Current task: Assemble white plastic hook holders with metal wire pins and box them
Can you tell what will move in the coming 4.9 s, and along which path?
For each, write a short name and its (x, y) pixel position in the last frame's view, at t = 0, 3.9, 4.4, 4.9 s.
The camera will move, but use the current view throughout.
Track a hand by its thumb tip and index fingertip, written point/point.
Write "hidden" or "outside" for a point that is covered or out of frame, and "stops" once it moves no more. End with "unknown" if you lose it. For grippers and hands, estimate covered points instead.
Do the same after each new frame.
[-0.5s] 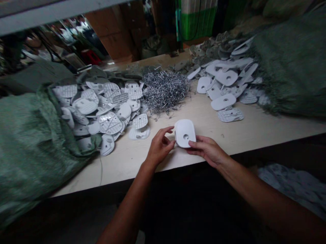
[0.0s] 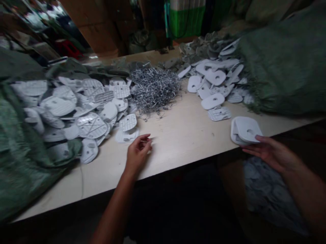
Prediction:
left hand: (150, 142)/(149, 136) (135, 150)/(134, 151) (125, 144)/(119, 138) (121, 130)/(122, 124)

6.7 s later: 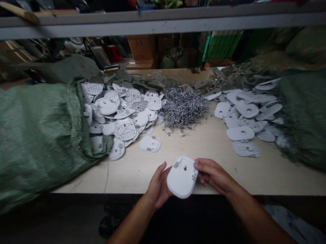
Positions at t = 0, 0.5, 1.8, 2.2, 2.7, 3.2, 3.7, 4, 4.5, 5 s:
white ribbed plastic base plate: (182, 178) (175, 172) (172, 173) (171, 175) (169, 173) (169, 173) (173, 171) (175, 172) (176, 176) (177, 173)
white plastic cover plate: (247, 148) (247, 148) (229, 160) (212, 156) (208, 155) (201, 156) (190, 171) (188, 170) stops
left hand: (169, 162)/(184, 167) (171, 157)/(184, 157) (167, 161)/(176, 154) (166, 164)/(176, 155) (166, 160)/(177, 152) (167, 154)/(176, 151) (170, 154)/(177, 150) (173, 156)/(178, 149) (173, 154)/(180, 151) (172, 153)/(179, 151)
right hand: (192, 165)/(193, 172) (230, 151)/(231, 145) (236, 158)/(232, 156) (214, 151)/(206, 140) (204, 163)/(210, 142) (196, 165)/(200, 145) (189, 178)/(186, 155) (182, 183)/(187, 152) (180, 184)/(188, 152) (180, 181)/(187, 150)

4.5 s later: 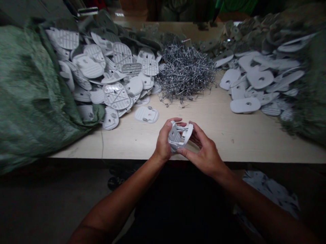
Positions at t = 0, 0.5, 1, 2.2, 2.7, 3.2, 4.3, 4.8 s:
white ribbed plastic base plate: (175, 136) (175, 134) (176, 131) (185, 128) stops
white plastic cover plate: (187, 135) (186, 133) (183, 130) (185, 121) stops
left hand: (171, 122)/(179, 120) (170, 121)/(178, 120) (172, 122)/(178, 119) (163, 133)/(163, 123) (160, 130)/(162, 125) (169, 135)/(167, 118) (171, 129)/(171, 122) (170, 130)/(172, 125)
right hand: (177, 151)/(188, 120) (177, 148)/(186, 119) (177, 146)/(182, 118) (195, 96)/(199, 99) (195, 97)/(196, 98) (193, 97)/(194, 99) (201, 92)/(202, 93) (197, 100)/(200, 97)

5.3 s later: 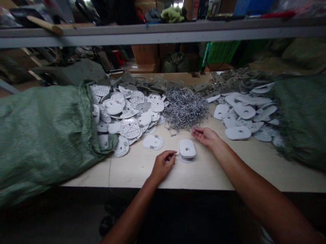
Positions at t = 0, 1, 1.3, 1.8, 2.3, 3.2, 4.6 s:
left hand: (175, 156)/(177, 153) (188, 173)/(188, 173) (187, 170)/(185, 173) (186, 167)/(186, 170) (185, 166)/(182, 158) (184, 160)/(183, 146) (182, 154)/(186, 148)

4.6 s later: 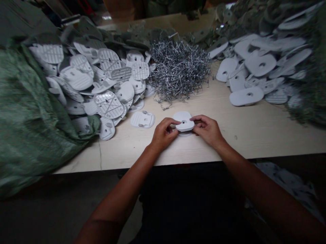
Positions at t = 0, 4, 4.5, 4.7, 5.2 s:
green woven sack: (31, 121) outside outside outside outside
left hand: (176, 130)/(180, 124) (60, 122)/(66, 121) (3, 138)/outside outside (48, 136)/(43, 131)

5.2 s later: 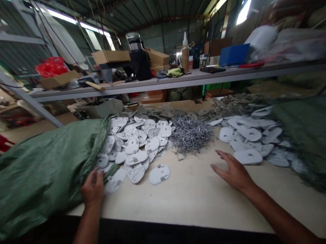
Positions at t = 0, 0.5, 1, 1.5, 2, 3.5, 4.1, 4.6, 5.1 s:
green woven sack: (51, 173) (68, 162) stops
tangled pile of metal wire pins: (191, 134) (191, 134) (193, 137) (196, 133) (198, 134) (191, 131) stops
left hand: (102, 171)/(98, 167) (123, 181)/(125, 174) (126, 187)/(131, 182) (137, 195)/(142, 192) (150, 195)/(154, 194) (174, 202)/(178, 204) (173, 202)/(177, 205) (169, 203)/(172, 204) (173, 201)/(176, 200)
right hand: (213, 164)/(214, 152) (182, 139)/(186, 134) (200, 140)/(199, 136) (205, 133)/(202, 133) (205, 130)/(203, 130) (202, 136)/(201, 134) (200, 134)/(199, 134) (205, 141)/(205, 139) (196, 152)/(198, 152)

